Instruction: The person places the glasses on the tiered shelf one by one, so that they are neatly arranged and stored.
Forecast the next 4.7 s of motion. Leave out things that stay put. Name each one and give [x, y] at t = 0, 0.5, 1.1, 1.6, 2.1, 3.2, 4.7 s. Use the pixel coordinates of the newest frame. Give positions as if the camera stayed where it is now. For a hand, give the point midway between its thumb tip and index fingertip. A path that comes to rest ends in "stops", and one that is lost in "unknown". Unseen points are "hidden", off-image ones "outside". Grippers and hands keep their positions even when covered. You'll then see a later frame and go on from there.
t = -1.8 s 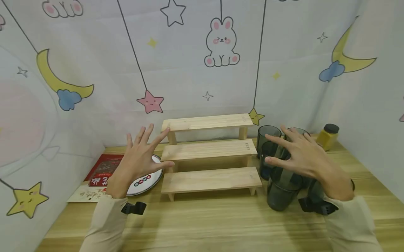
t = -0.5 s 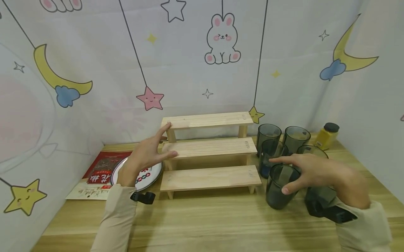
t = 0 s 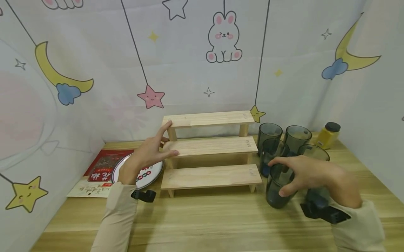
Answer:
blue-gray translucent glass: [281, 186] [280, 184] [271, 168] [243, 145] [224, 125] [207, 106] [195, 105]
right hand: [268, 178] [267, 176] [257, 157] [237, 132] [221, 118] [206, 101] [195, 112]

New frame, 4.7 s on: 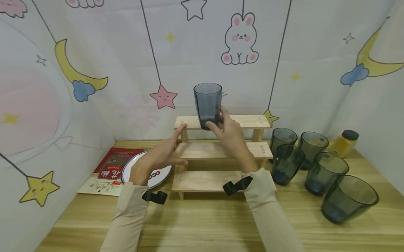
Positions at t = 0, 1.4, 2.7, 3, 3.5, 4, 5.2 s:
blue-gray translucent glass: [347, 199] [347, 199] [347, 199] [347, 199] [349, 203] [348, 203] [291, 164]
right hand: [208, 114] [238, 133] [317, 171] [325, 177] [327, 184] [326, 184] [275, 151]

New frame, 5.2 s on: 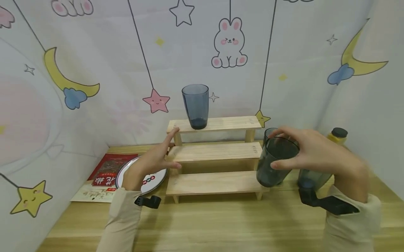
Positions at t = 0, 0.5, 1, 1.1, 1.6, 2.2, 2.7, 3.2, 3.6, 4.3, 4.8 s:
blue-gray translucent glass: [276, 162] [251, 131] [242, 110] [240, 109] [239, 106] [235, 104] [229, 103] stops
right hand: [265, 151] [245, 124] [237, 109] [236, 109] [242, 99] [234, 99] [232, 102] [238, 110] [250, 122] [263, 142] [261, 150]

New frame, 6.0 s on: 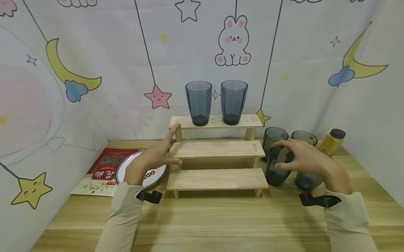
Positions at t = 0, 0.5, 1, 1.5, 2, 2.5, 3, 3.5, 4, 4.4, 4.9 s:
smoky gray translucent glass: [279, 167] [280, 168] [281, 164] [267, 151] [246, 143] [226, 139] [216, 137] [208, 134] [204, 133] stops
right hand: [267, 155] [269, 156] [271, 154] [265, 145] [246, 136] [220, 132] [217, 122] [209, 130] [204, 137] [210, 136] [226, 135]

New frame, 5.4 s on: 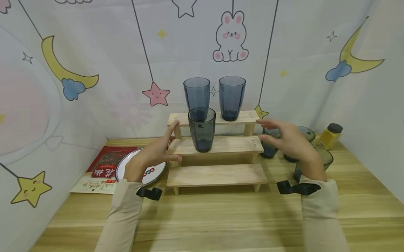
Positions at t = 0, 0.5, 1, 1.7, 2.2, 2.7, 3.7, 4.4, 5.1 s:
smoky gray translucent glass: [312, 164] [312, 164] [312, 164] [311, 166] [310, 166] [304, 164] [281, 140] [268, 133] [252, 130]
right hand: [254, 129] [280, 135] [296, 147] [300, 155] [301, 154] [294, 151] [274, 127] [261, 122] [252, 114]

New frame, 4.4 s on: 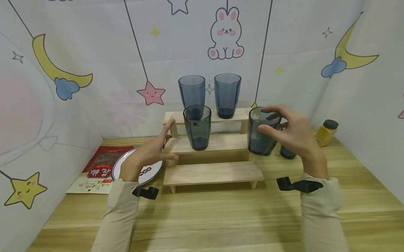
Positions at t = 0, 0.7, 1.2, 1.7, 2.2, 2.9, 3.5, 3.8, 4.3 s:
smoky gray translucent glass: [263, 131] [247, 128] [239, 126] [233, 126] stops
right hand: [256, 120] [247, 111] [239, 115] [232, 121] [228, 128] [239, 125] [248, 123] [256, 123] [256, 126]

